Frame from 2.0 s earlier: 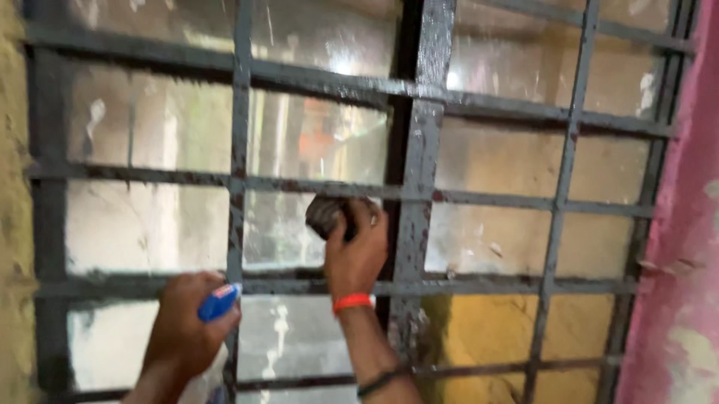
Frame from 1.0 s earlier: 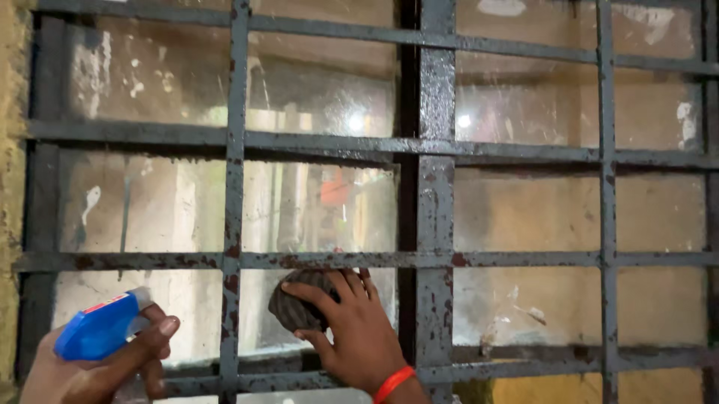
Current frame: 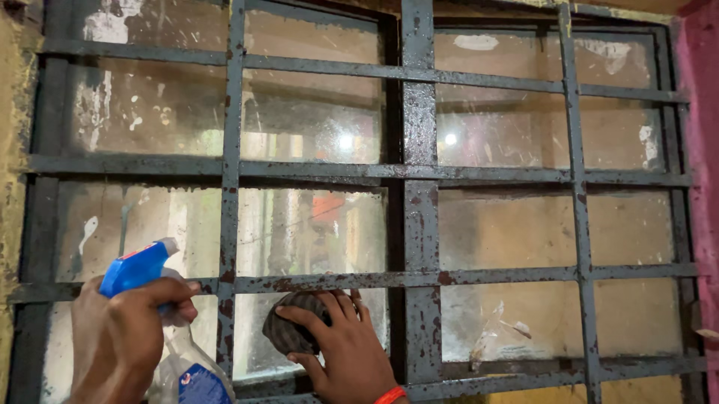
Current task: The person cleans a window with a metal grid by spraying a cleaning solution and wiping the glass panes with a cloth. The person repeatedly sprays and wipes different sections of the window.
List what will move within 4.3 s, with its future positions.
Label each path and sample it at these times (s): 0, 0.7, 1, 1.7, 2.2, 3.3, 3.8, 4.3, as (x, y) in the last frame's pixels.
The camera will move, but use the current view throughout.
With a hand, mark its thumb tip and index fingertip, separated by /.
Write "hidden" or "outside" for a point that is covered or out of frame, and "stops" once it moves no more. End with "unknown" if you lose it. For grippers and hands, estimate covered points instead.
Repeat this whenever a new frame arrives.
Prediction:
clear spray bottle with blue nozzle: (178, 348) (102, 352) (106, 379) (139, 375) (125, 394) (120, 397) (119, 383) (128, 394)
dark grey cloth: (295, 322) (250, 300) (278, 227) (293, 263) (243, 276) (320, 234) (266, 348) (254, 341)
left hand: (174, 285)/(183, 287) (158, 287)/(157, 305) (174, 294)/(170, 314) (179, 299)/(174, 304) (188, 296)/(169, 294) (184, 303)/(176, 303) (176, 309)/(168, 304) (184, 312)/(178, 290)
right hand: (287, 355)/(282, 308) (270, 320)/(269, 275) (273, 224)/(300, 200) (305, 259)/(292, 237) (243, 261)/(255, 247) (333, 228)/(332, 194) (280, 356)/(284, 326) (271, 360)/(275, 306)

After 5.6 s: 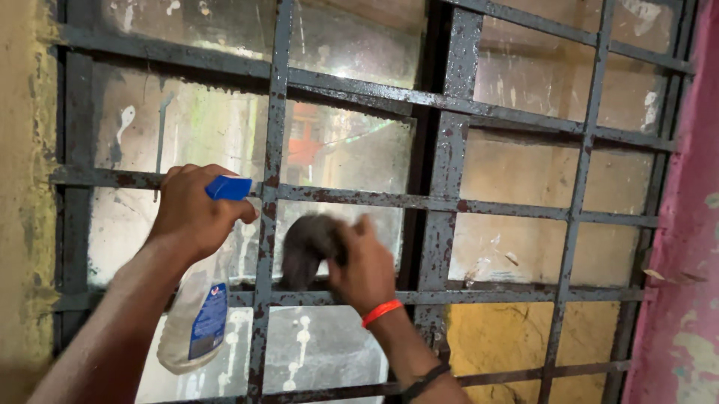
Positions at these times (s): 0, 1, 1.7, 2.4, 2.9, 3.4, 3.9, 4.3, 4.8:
clear spray bottle with blue nozzle: (204, 281) (209, 292) (220, 299) (222, 291) (218, 302) (229, 332) (238, 396) (245, 368) (243, 396)
dark grey cloth: (311, 246) (331, 238) (348, 243) (357, 227) (342, 247) (356, 233) (361, 347) (352, 314) (346, 331)
left hand: (246, 213)/(234, 197) (254, 221)/(234, 207) (269, 235)/(240, 207) (269, 233)/(244, 210) (267, 236)/(240, 209) (250, 273)/(237, 241) (276, 310)/(250, 315) (282, 289)/(256, 295) (280, 323)/(262, 320)
right hand: (334, 250)/(339, 220) (353, 245)/(372, 222) (367, 250)/(372, 228) (372, 232)/(395, 211) (360, 261)/(346, 223) (380, 251)/(372, 209) (370, 353)/(384, 325) (347, 318)/(379, 300) (364, 337)/(370, 308)

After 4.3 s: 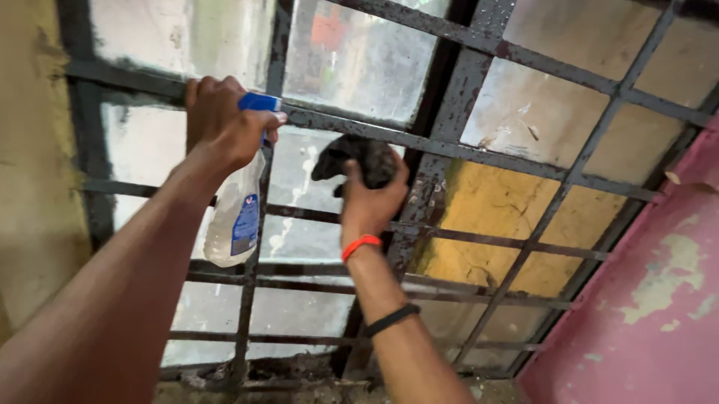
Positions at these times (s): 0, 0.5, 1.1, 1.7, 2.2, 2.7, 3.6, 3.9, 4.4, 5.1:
clear spray bottle with blue nozzle: (242, 191) (237, 211) (242, 222) (241, 223) (239, 228) (246, 210) (242, 218) (234, 216) (221, 218) (218, 292)
dark grey cloth: (354, 160) (345, 176) (313, 192) (309, 207) (323, 196) (317, 193) (324, 204) (328, 183) (337, 184) (292, 219)
left hand: (282, 119)/(254, 123) (277, 152)/(259, 147) (281, 162)/(255, 141) (281, 162)/(265, 156) (280, 168)/(264, 162) (289, 149)/(265, 136) (282, 161)/(262, 157) (273, 161)/(259, 158) (250, 167)/(251, 129) (239, 241)/(237, 226)
right hand: (349, 164)/(385, 152) (363, 185)/(373, 157) (325, 198)/(339, 174) (326, 201)/(329, 185) (336, 199)/(342, 176) (331, 191)/(333, 168) (336, 200)/(349, 185) (347, 189)/(365, 175) (349, 187)/(363, 167) (275, 247)/(297, 221)

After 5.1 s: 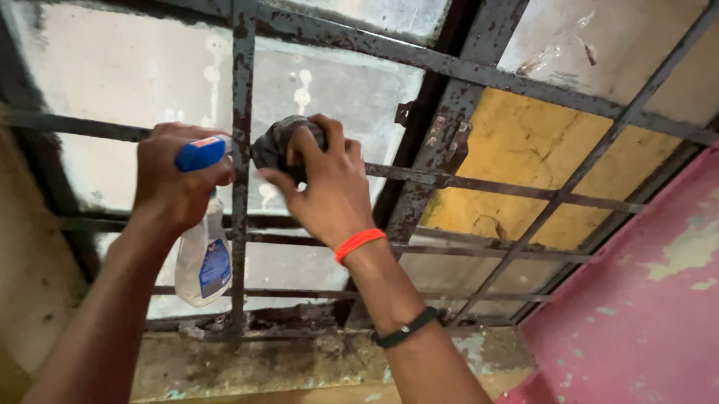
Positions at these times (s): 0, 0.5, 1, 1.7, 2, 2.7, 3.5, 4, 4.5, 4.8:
clear spray bottle with blue nozzle: (204, 228) (181, 244) (186, 244) (201, 204) (179, 197) (192, 153) (191, 104) (189, 138) (183, 213) (191, 190)
dark grey cloth: (288, 145) (278, 159) (283, 166) (285, 152) (287, 155) (290, 160) (292, 155) (287, 154) (303, 139) (317, 104)
left hand: (225, 169)/(222, 151) (222, 170)/(217, 171) (228, 172)/(224, 177) (230, 178)/(222, 138) (195, 107)/(187, 131) outside/(171, 51) outside (164, 21)/(192, 57) (175, 118)/(192, 155) (183, 124)/(201, 154)
right hand: (268, 179)/(293, 148) (287, 175)/(301, 122) (293, 180)/(307, 130) (294, 176)/(308, 117) (295, 182)/(313, 123) (299, 183)/(315, 126) (303, 183)/(317, 124) (297, 178)/(310, 123) (310, 137)/(339, 105) (296, 97)/(343, 74)

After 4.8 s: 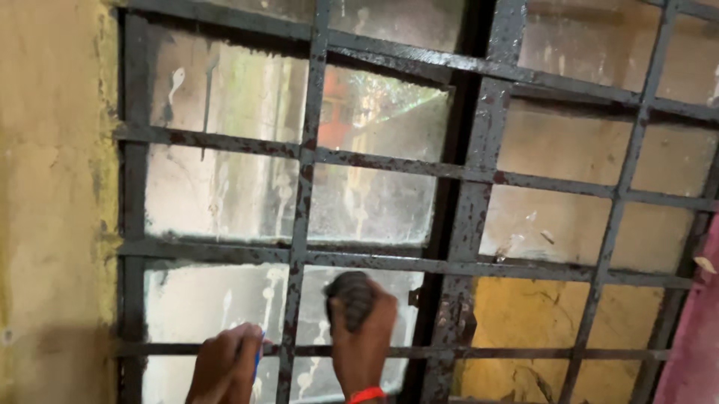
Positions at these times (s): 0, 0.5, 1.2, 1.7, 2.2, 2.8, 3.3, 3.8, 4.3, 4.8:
clear spray bottle with blue nozzle: (254, 376) outside outside outside (203, 316) (254, 277) (222, 166) (236, 162) (237, 156) (222, 118)
dark grey cloth: (351, 299) (319, 313) (321, 329) (318, 336) (317, 333) (352, 240) (395, 120) (386, 123) (382, 133) (385, 129)
left hand: (256, 322)/(262, 343) (251, 316)/(259, 339) (255, 311)/(259, 351) (260, 324)/(261, 346) (174, 231)/(214, 256) (278, 228)/(275, 231) (264, 87)/(246, 92) (279, 77)/(256, 111) (275, 84)/(267, 95) (248, 34)/(230, 44)
right hand: (337, 296)/(367, 276) (318, 321)/(338, 284) (324, 335)/(337, 299) (325, 349)/(335, 310) (323, 329)/(336, 299) (319, 283)/(332, 261) (396, 107)/(426, 84) (396, 104)/(418, 95) (393, 120)/(414, 108) (397, 115)/(419, 99)

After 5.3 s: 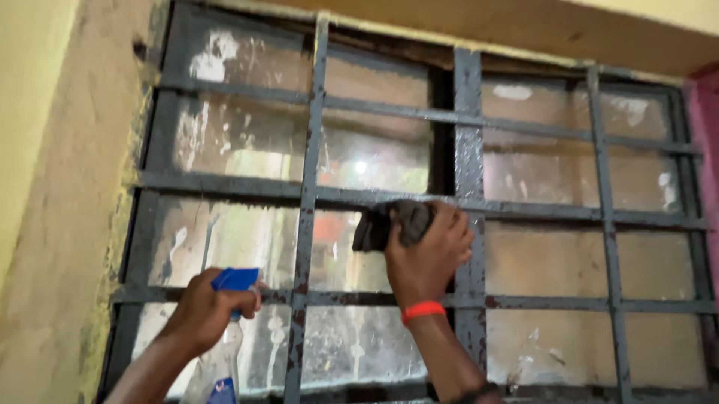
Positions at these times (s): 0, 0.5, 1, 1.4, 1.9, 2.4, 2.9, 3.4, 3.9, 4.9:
clear spray bottle with blue nozzle: (220, 353) (212, 352) (209, 365) (213, 348) (213, 357) (218, 340) (210, 380) (219, 381) stops
dark grey cloth: (391, 223) (316, 245) (319, 250) (284, 239) (295, 252) (315, 259) (372, 273) (390, 263) (384, 255) (384, 243)
left hand: (249, 300)/(251, 307) (249, 281)/(253, 290) (249, 288)/(243, 298) (250, 282)/(245, 294) (253, 296)/(246, 306) (257, 279)/(248, 288) (253, 304)/(253, 316) (260, 310)/(253, 311) (261, 312)/(254, 314) (263, 302)/(254, 305)
right hand: (393, 217)/(430, 203) (309, 251)/(316, 225) (333, 255)/(333, 231) (314, 241)/(313, 226) (319, 252)/(315, 238) (334, 249)/(338, 242) (391, 259)/(391, 249) (404, 253)/(400, 243) (404, 246)/(403, 238) (405, 234)/(399, 221)

